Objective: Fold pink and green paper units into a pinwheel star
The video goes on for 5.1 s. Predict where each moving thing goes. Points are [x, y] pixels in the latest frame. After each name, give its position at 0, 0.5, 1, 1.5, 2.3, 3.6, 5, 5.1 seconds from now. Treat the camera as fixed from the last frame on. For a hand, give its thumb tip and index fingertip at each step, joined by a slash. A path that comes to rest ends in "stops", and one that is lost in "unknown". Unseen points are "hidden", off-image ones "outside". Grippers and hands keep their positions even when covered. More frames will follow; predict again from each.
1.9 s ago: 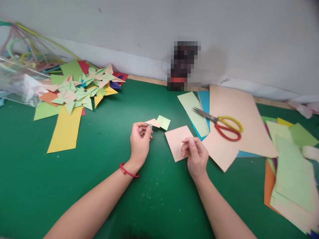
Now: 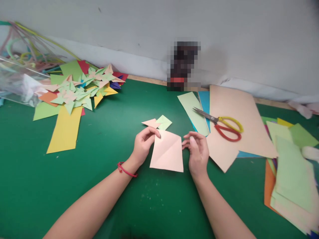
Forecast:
pink paper square: [167, 151] [170, 152] [178, 143] [179, 145] [178, 136] [172, 145] stops
left hand: [156, 136]/[158, 137] [157, 135]/[160, 137] [176, 156]/[174, 132] [166, 146]/[174, 136] [170, 140]/[170, 150] [168, 137]/[164, 143] [165, 136]/[165, 139] [165, 136]/[165, 140]
right hand: [192, 139]/[191, 134] [185, 141]/[184, 137] [194, 137]/[196, 136] [192, 137]/[193, 135] [181, 140]/[179, 145] [173, 144]/[173, 152] [173, 143]/[172, 146] [173, 143]/[172, 146]

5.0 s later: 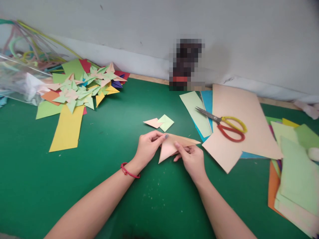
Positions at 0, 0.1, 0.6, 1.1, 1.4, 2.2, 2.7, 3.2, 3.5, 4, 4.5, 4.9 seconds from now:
left hand: [167, 136]/[167, 139] [167, 135]/[167, 139] [166, 136]/[166, 140] [166, 136]/[166, 140] [166, 137]/[168, 140] [169, 138]/[168, 140] [170, 142]/[170, 144] [169, 140]/[170, 143] [168, 139]/[168, 141] stops
right hand: [175, 143]/[174, 146] [175, 143]/[174, 146] [174, 143]/[175, 147] [174, 143]/[175, 150] [174, 143]/[175, 149] [175, 144]/[175, 154] [176, 144]/[177, 144] [182, 142]/[183, 146] [185, 141]/[188, 147] [188, 139]/[189, 146] [188, 140]/[185, 143] [180, 144]/[181, 148]

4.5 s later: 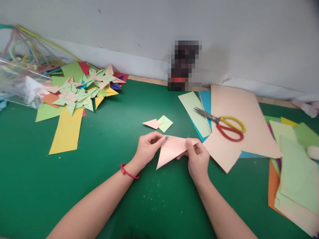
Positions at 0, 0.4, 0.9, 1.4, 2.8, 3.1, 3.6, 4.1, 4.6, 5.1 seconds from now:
pink paper square: [172, 148] [173, 148] [172, 148] [173, 151] [172, 151] [172, 148] [171, 147] [178, 147] [174, 144] [171, 139]
left hand: [167, 138]/[166, 141] [168, 139]/[166, 141] [168, 139]/[166, 141] [169, 142]/[168, 145] [168, 140]/[168, 144] [166, 139]/[166, 143] [165, 137]/[164, 141] [169, 140]/[169, 144] [164, 136]/[165, 140] [161, 133]/[162, 137]
right hand: [187, 141]/[184, 144] [179, 144]/[180, 148] [179, 143]/[180, 145] [182, 142]/[182, 147] [173, 147]/[172, 151] [172, 147]/[172, 160] [172, 146]/[170, 155] [174, 146]/[165, 145] [165, 152]/[161, 161] [160, 160]/[162, 157]

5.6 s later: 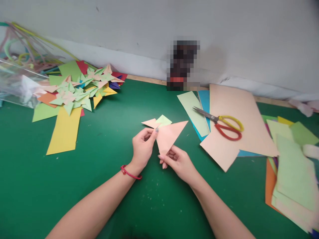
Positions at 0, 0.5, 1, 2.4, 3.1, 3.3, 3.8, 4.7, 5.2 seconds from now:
pink paper square: [169, 135] [170, 139] [171, 146] [174, 146] [171, 137] [169, 133] [164, 131] [172, 142] [176, 144]
left hand: [157, 130]/[158, 134] [159, 134]/[161, 137] [164, 137]/[165, 139] [165, 138]/[166, 141] [159, 131]/[160, 135] [157, 130]/[157, 134] [153, 129]/[154, 134] [163, 137]/[164, 139] [168, 140]/[169, 141]
right hand: [160, 156]/[161, 157] [166, 152]/[166, 152] [173, 145]/[171, 163] [178, 144]/[176, 157] [166, 151]/[165, 151] [166, 151]/[166, 151] [168, 150]/[169, 146] [178, 146]/[176, 141] [179, 145]/[182, 135]

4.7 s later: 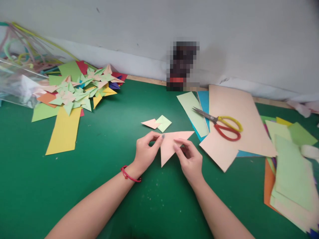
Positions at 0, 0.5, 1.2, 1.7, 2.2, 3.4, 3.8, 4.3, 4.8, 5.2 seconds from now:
pink paper square: [172, 143] [176, 144] [177, 140] [178, 145] [177, 148] stops
left hand: [163, 137]/[164, 139] [168, 140]/[168, 141] [160, 139]/[168, 131] [172, 151]/[179, 148] [176, 155]/[175, 156] [172, 150]/[171, 151] [171, 146]/[173, 142] [169, 147]/[172, 143] stops
right hand: [178, 146]/[176, 141] [179, 145]/[182, 135] [187, 139]/[194, 132] [187, 139]/[190, 134] [186, 140]/[184, 138] [180, 151]/[180, 152] [180, 147]/[179, 150] stops

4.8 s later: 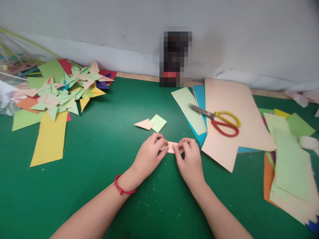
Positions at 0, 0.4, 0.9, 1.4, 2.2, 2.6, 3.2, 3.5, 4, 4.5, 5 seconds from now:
left hand: [166, 148]/[168, 145] [167, 147]/[169, 146] [167, 149]/[169, 144] [162, 149]/[168, 144] [159, 145]/[166, 143] [156, 140]/[161, 139] [161, 146]/[166, 142] [164, 149]/[166, 147] [163, 148]/[163, 139] [170, 154]/[166, 143] [160, 145]/[164, 141]
right hand: [176, 147]/[177, 150] [176, 147]/[177, 150] [172, 149]/[175, 149] [179, 150]/[174, 148] [183, 149]/[177, 147] [176, 150]/[177, 147] [182, 148]/[179, 145] [179, 150]/[177, 145] [179, 150]/[176, 146] [189, 148]/[185, 142] [180, 153]/[178, 146]

